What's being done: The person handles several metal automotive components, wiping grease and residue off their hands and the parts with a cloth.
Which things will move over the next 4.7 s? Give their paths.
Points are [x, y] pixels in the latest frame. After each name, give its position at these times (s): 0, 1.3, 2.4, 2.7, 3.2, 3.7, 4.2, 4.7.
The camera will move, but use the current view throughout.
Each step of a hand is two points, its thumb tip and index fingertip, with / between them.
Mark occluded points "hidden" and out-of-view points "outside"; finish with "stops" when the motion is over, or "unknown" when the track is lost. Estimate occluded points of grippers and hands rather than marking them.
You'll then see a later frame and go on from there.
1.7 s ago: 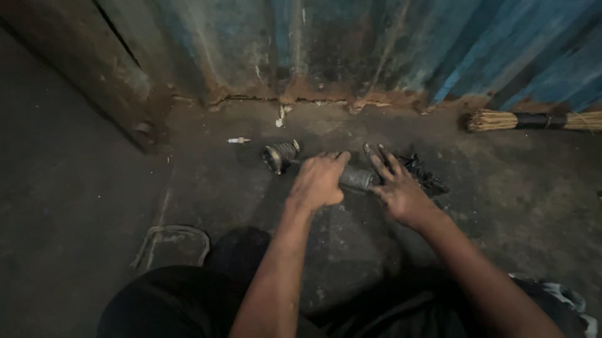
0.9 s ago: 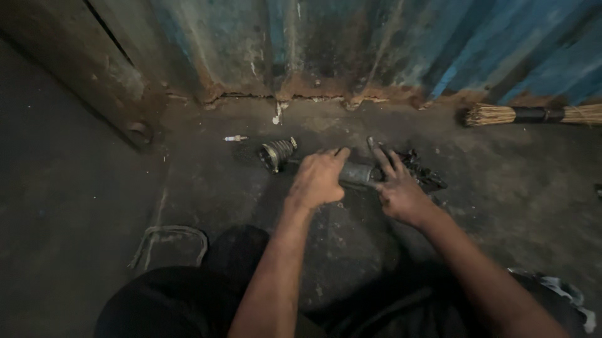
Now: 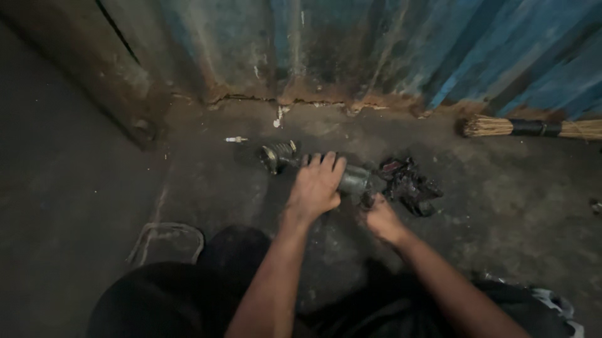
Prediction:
grey metal CV joint housing with shaft: [344, 178] [342, 169] [310, 146] [315, 146] [317, 148] [337, 162] [346, 179] [347, 182]
greasy black crumpled rag: [409, 184] [409, 184] [409, 184] [405, 178] [409, 178] [419, 172] stops
left hand: [332, 193]/[340, 158] [331, 185]/[336, 151] [319, 159]/[294, 141] [325, 158]/[298, 140] [312, 162]/[297, 132] [327, 171]/[330, 136] [333, 187]/[346, 154] [332, 194]/[345, 157]
right hand: [360, 211]/[355, 205] [373, 201]/[363, 192] [412, 205]/[412, 191] [413, 211]/[414, 193] [407, 198]/[427, 169] [383, 197]/[370, 176] [376, 199]/[363, 187] [368, 202]/[369, 194]

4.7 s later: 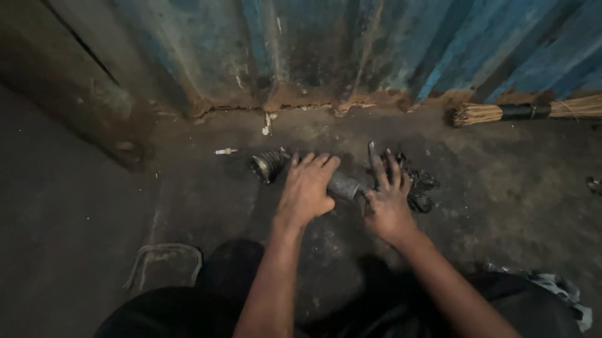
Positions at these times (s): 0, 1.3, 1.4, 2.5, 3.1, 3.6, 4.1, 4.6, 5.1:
grey metal CV joint housing with shaft: [339, 184] [334, 196] [330, 195] [332, 192] [326, 189] [324, 188] [326, 190] stops
greasy black crumpled rag: [414, 182] [414, 182] [414, 182] [414, 182] [414, 182] [389, 178] [401, 182] [387, 164] [392, 159]
left hand: [325, 197]/[335, 158] [319, 204]/[328, 178] [314, 203]/[324, 174] [316, 204]/[325, 170] [310, 200]/[317, 165] [311, 197]/[317, 168] [311, 203]/[319, 172] stops
right hand: [362, 202]/[363, 193] [373, 205]/[362, 199] [373, 210]/[357, 200] [380, 208]/[361, 187] [395, 201]/[396, 180] [408, 192]/[417, 166] [416, 206]/[427, 186] [398, 169]/[400, 162] [397, 167]/[402, 150]

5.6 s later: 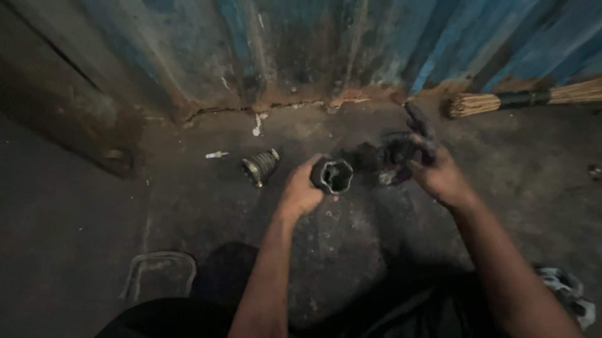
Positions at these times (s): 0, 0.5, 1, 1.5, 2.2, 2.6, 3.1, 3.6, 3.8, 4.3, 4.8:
grey metal CV joint housing with shaft: [331, 176] [330, 174] [340, 176] [338, 171] [317, 162] [339, 173] [343, 179] [337, 174] [338, 182] stops
left hand: [334, 197]/[324, 157] [340, 203]/[329, 156] [342, 194]/[325, 158] [349, 185]/[331, 161] [342, 182]/[325, 161] [358, 199]/[337, 156] [349, 189]/[339, 154] [333, 183]/[331, 149] [324, 193]/[336, 157] [328, 198]/[339, 162] [328, 192]/[336, 157]
right hand: [408, 162]/[409, 119] [384, 192]/[359, 177] [370, 193]/[354, 178] [364, 198]/[349, 164] [392, 180]/[393, 170] [390, 186]/[387, 162] [393, 190]/[385, 164] [389, 203]/[381, 172] [376, 207]/[359, 192] [366, 211]/[364, 199] [350, 215]/[345, 191]

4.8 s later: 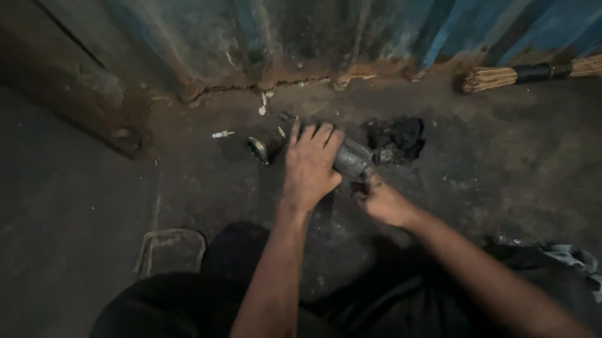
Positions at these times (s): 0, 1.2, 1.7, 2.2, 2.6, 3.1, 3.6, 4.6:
grey metal CV joint housing with shaft: [346, 158] [345, 157] [343, 156] [346, 156] [322, 144] [289, 126] [287, 125] [338, 145]
left hand: [332, 168]/[340, 132] [327, 170]/[339, 133] [327, 171]/[335, 133] [332, 174]/[339, 134] [312, 164]/[309, 128] [286, 144]/[260, 119] [288, 139]/[263, 114] [324, 155]/[327, 119]
right hand: [355, 193]/[350, 169] [371, 177]/[359, 152] [366, 188]/[349, 152] [357, 196]/[351, 187] [405, 160]/[398, 158] [387, 165]/[391, 163] [404, 164]/[425, 124] [358, 177]/[352, 160]

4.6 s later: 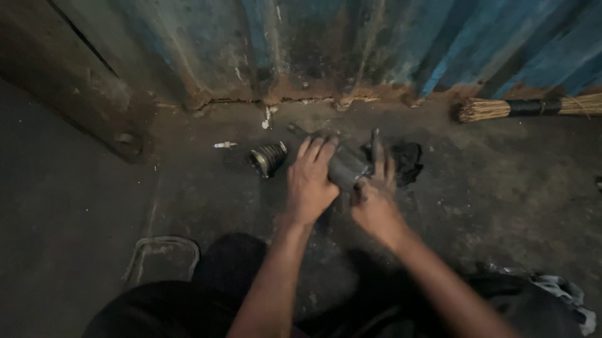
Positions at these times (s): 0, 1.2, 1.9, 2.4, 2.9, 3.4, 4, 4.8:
grey metal CV joint housing with shaft: [342, 165] [343, 168] [342, 172] [346, 166] [340, 177] [348, 171] [349, 179] [315, 146]
left hand: [327, 174]/[334, 139] [330, 185]/[340, 144] [329, 186]/[338, 146] [327, 175]/[344, 141] [329, 190]/[331, 151] [329, 186]/[347, 159] [335, 178]/[351, 165] [308, 173]/[303, 132]
right hand: [358, 197]/[353, 180] [345, 212]/[348, 183] [342, 212]/[344, 194] [346, 196]/[356, 181] [345, 196]/[345, 183] [356, 201]/[346, 184] [365, 212]/[356, 192] [394, 185]/[397, 171]

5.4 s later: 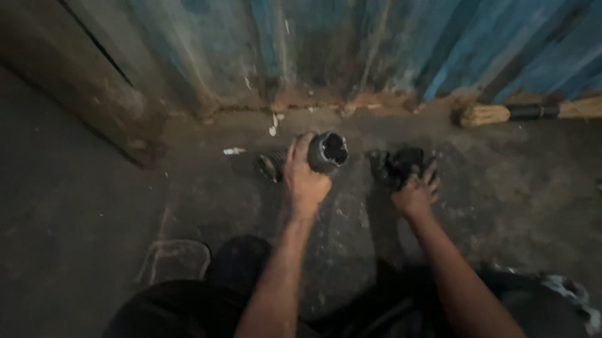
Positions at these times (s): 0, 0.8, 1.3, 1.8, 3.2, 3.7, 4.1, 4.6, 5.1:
grey metal CV joint housing with shaft: [326, 153] [349, 167] [352, 169] [351, 166] [342, 161] [331, 159] [341, 163] [339, 164] [346, 166]
left hand: [328, 159]/[310, 132] [361, 194]/[350, 150] [351, 182]/[348, 150] [364, 181]/[348, 148] [360, 187]/[339, 149] [350, 182]/[336, 144] [357, 189]/[336, 147] [356, 189]/[337, 148] [360, 195]/[341, 151]
right hand: [392, 192]/[414, 165] [396, 180]/[387, 164] [373, 190]/[353, 173] [366, 200]/[357, 177] [403, 176]/[412, 137] [398, 191]/[400, 180] [398, 184]/[413, 175] [400, 178]/[423, 177] [395, 180]/[428, 163]

